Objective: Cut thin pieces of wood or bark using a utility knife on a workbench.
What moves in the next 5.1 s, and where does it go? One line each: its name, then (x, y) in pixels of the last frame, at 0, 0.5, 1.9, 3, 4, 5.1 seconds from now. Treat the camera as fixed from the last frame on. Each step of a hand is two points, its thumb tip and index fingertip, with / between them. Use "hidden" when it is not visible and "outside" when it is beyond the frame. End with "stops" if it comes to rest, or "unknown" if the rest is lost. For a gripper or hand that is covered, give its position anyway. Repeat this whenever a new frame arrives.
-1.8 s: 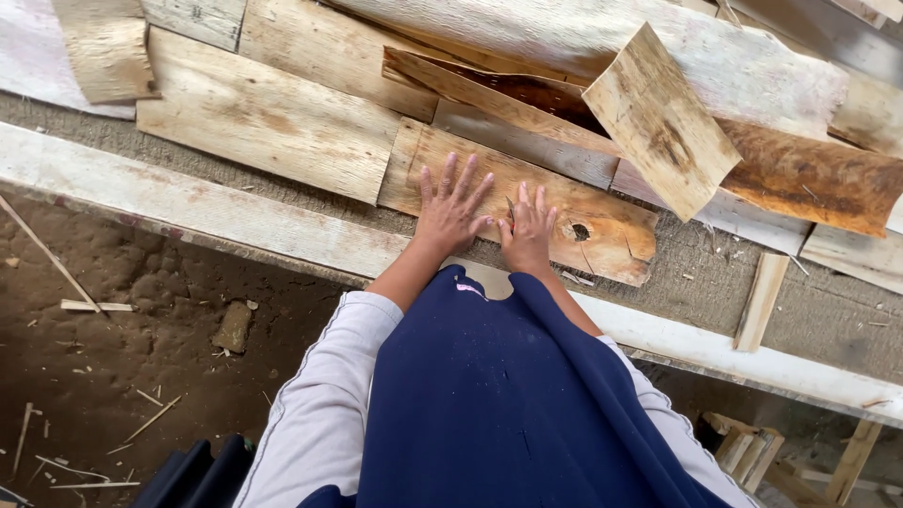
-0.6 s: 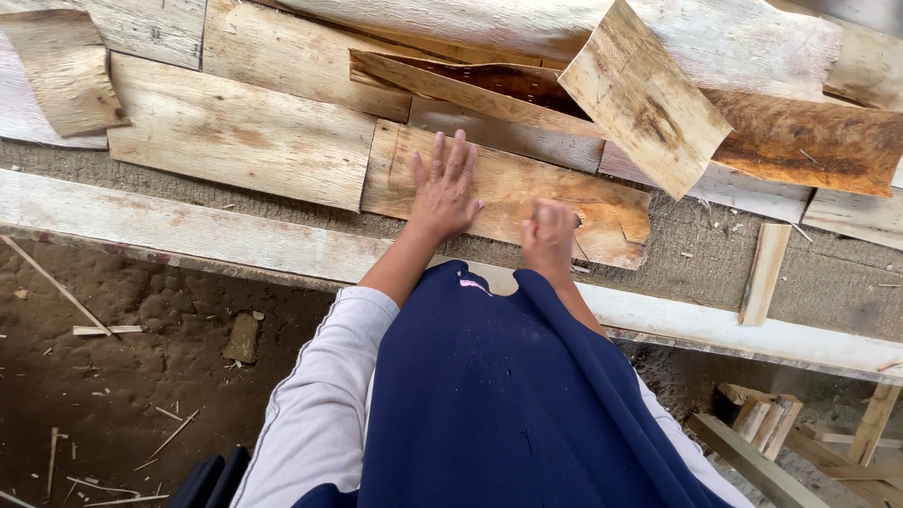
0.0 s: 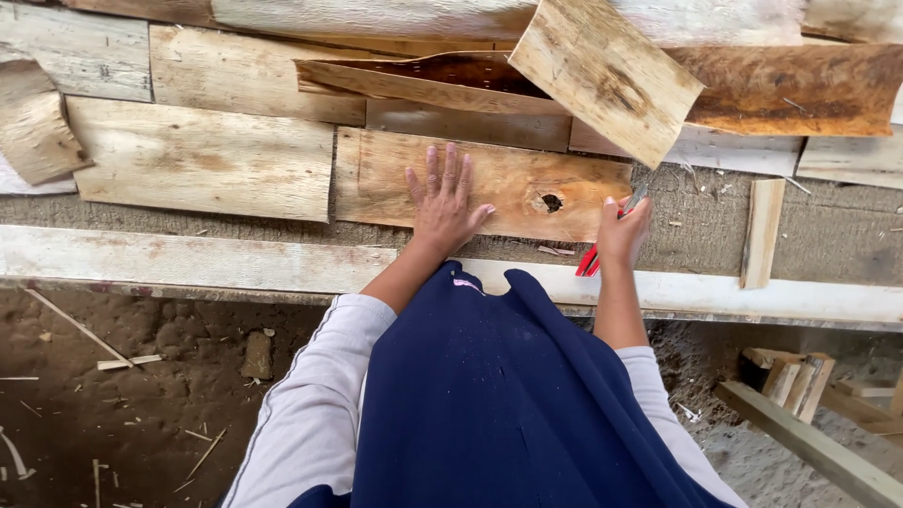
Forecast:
red utility knife: (610, 234) (615, 231) (497, 166) (458, 192) hidden (472, 217)
left hand: (492, 206)/(467, 154) (482, 191)/(465, 152) (451, 196)/(434, 151) (396, 196)/(384, 153) (416, 224)/(380, 161) (396, 207)/(374, 158)
right hand: (607, 204)/(623, 208) (616, 201)/(631, 203) (466, 154)/(475, 146) (435, 168)/(435, 163) (374, 168)/(400, 170) (451, 221)/(465, 210)

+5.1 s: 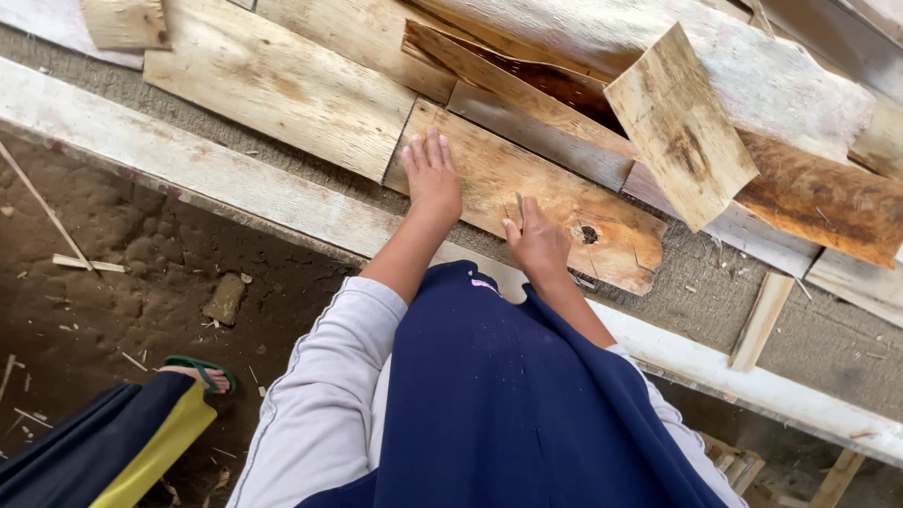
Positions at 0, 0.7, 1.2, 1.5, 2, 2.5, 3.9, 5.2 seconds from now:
red utility knife: (525, 226) (543, 199) (552, 178) (553, 175) (553, 176) (571, 217) (616, 259) (601, 227)
pale rectangular veneer sheet: (680, 127) (680, 127) (680, 127) (680, 127) (680, 127) (680, 127) (680, 127) (705, 209)
left hand: (446, 194)/(442, 141) (510, 193)/(510, 145) (509, 191)/(510, 148) unknown
right hand: (505, 223)/(520, 217) (523, 194)/(543, 176) (530, 159)/(539, 151) (531, 158)/(541, 148) (532, 157)/(542, 149) (564, 210)/(569, 204) (584, 216)/(585, 197) (765, 255)/(785, 243)

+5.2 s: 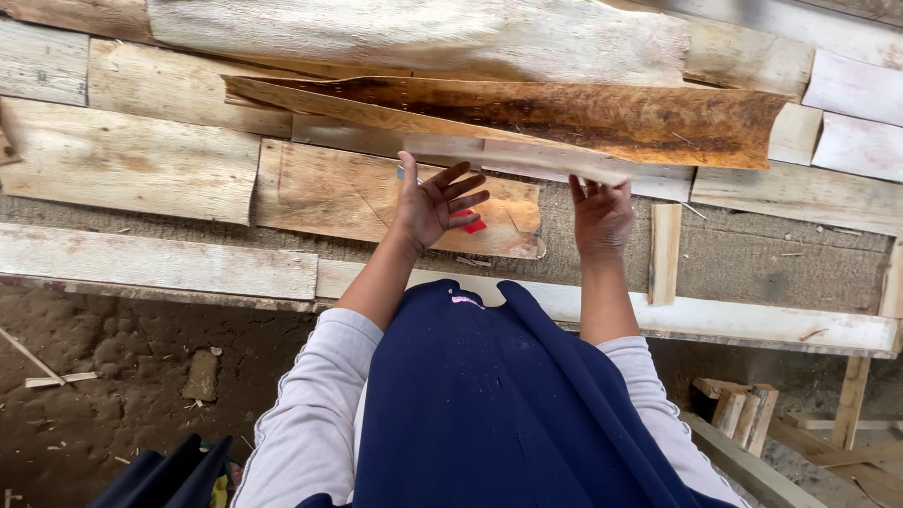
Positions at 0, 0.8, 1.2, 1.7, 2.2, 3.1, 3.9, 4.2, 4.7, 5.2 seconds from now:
pale rectangular veneer sheet: (543, 159) (550, 186) (592, 219) (603, 216) (614, 231) (603, 222) (599, 223) (606, 223) stops
small narrow wooden slat: (663, 254) (663, 254) (676, 244) (683, 277) (683, 267) stops
left hand: (397, 153)/(469, 163) (474, 192)/(472, 178) (524, 210)/(521, 197) (537, 209)/(539, 195) (533, 212)/(531, 186) (577, 261)/(572, 221) (579, 252)/(571, 218) (581, 252)/(581, 209) stops
right hand: (602, 185)/(614, 168) (642, 242)/(647, 237) (663, 253)/(677, 246) (723, 272)/(729, 272) (681, 255)/(691, 236) (669, 238)/(673, 221) (658, 236)/(663, 228) (664, 228)/(671, 215) (600, 234)/(613, 201) (595, 237)/(608, 202)

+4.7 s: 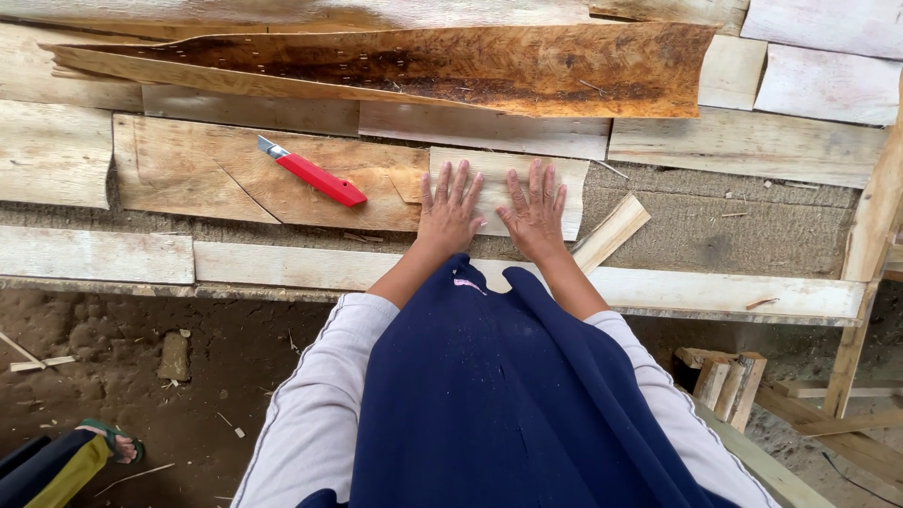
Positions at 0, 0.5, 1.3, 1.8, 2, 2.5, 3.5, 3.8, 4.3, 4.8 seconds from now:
red utility knife: (313, 174) (313, 174) (313, 174) (313, 174) (313, 174) (313, 174) (307, 172) (333, 170) (422, 91) (420, 117)
long curled brown veneer strip: (402, 71) (402, 71) (402, 71) (402, 71) (402, 71) (402, 71) (402, 71) (402, 71) (399, 74) (367, 87)
left hand: (484, 222)/(480, 178) (485, 223)/(480, 177) (430, 208)/(420, 175) (437, 211)/(427, 176) (438, 211)/(427, 175) (427, 202)/(435, 172) (314, 174)/(317, 165) (324, 158)/(328, 143) (344, 156)/(347, 139) (391, 140)/(391, 126)
right hand: (497, 207)/(506, 170) (494, 210)/(504, 171) (482, 210)/(485, 178) (478, 214)/(479, 179) (479, 213)/(482, 178) (456, 188)/(448, 178) (336, 182)/(341, 173) (348, 170)/(355, 162) (435, 115)/(432, 85) (433, 143)/(430, 121)

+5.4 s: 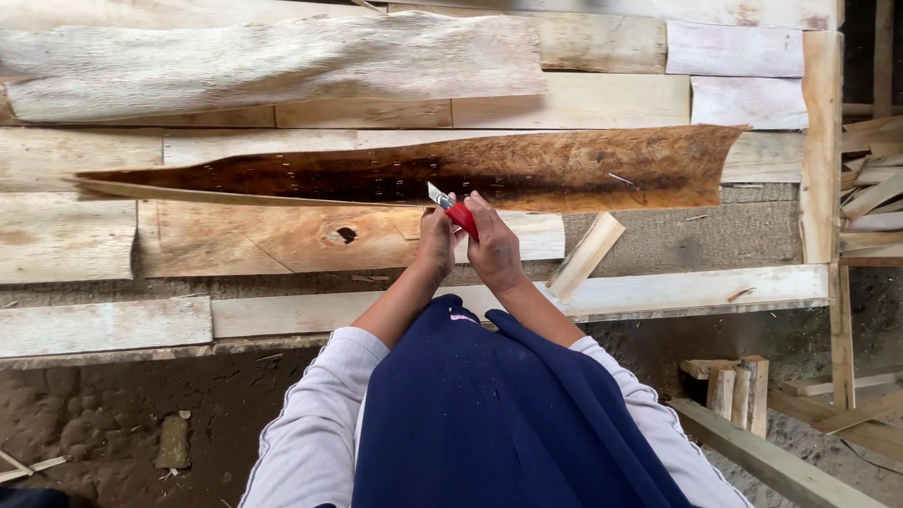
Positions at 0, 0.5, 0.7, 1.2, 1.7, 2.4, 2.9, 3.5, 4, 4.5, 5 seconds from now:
red utility knife: (459, 214) (558, 211) (586, 216) (586, 251) (632, 286) (805, 254) (837, 256) (813, 241) (799, 247) (799, 259) (772, 273)
long curled brown veneer strip: (430, 172) (462, 193) (434, 204) (438, 229) (428, 249) (555, 228) (588, 220) (705, 217) (673, 256) (666, 232) (722, 237)
small narrow wooden slat: (586, 255) (586, 255) (586, 255) (583, 253) (618, 267) (784, 227) (803, 244) (782, 229) (777, 233) (778, 249) (748, 259)
left hand: (453, 194)/(455, 202) (488, 219)/(492, 224) (482, 222)/(484, 224) (448, 253)/(454, 253) (455, 266)/(459, 270) (621, 249)/(619, 249) (652, 229)/(647, 225) (715, 228)/(719, 219) (789, 307)/(773, 294) (715, 195)/(675, 204) (704, 227)/(677, 227)
right hand: (471, 227)/(466, 203) (551, 220)/(561, 213) (574, 220)/(586, 221) (554, 267)/(587, 265) (598, 281)/(621, 283) (768, 257)/(789, 231) (799, 274)/(803, 255) (773, 252)/(784, 247) (761, 261)/(772, 243) (756, 267)/(770, 256) (737, 273)/(746, 271)

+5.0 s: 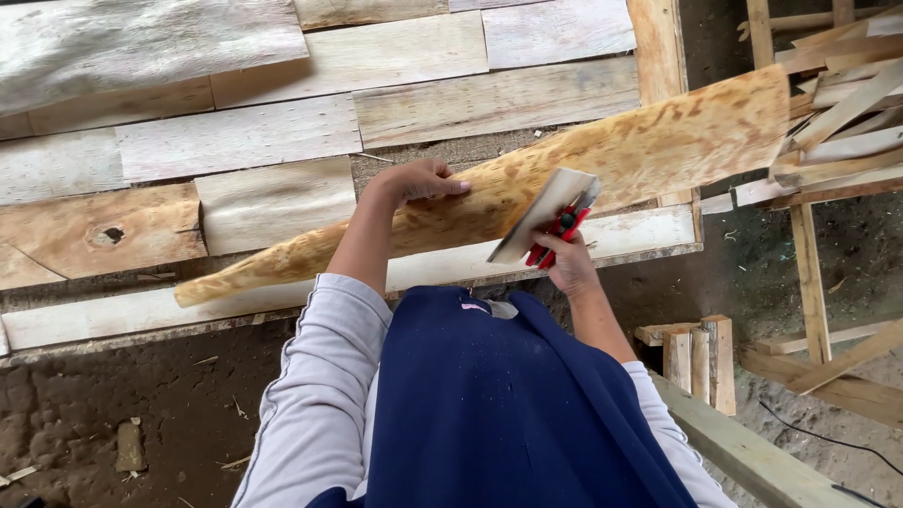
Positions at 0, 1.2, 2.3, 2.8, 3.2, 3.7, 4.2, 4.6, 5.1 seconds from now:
red utility knife: (563, 229) (534, 209) (529, 203) (467, 194) (492, 192) (458, 234) (447, 235) (446, 234) (501, 227)
long curled brown veneer strip: (494, 195) (429, 181) (431, 178) (435, 172) stops
small narrow wooden slat: (542, 216) (516, 201) (509, 202) (455, 197) (445, 198) stops
left hand: (466, 186)/(453, 190) (463, 171)/(446, 152) (455, 216)/(449, 170) (450, 227)/(444, 176) (450, 230)/(444, 174) (443, 226)/(444, 176) (424, 192)/(438, 181) (431, 200)/(437, 177) (441, 217)/(434, 173)
right hand: (532, 233)/(542, 230) (512, 209)/(521, 203) (508, 208)/(514, 200) (465, 210)/(470, 177) (477, 201)/(483, 188) (443, 247)/(464, 222) (434, 253)/(466, 210) (441, 253)/(466, 208) (492, 234)/(501, 222)

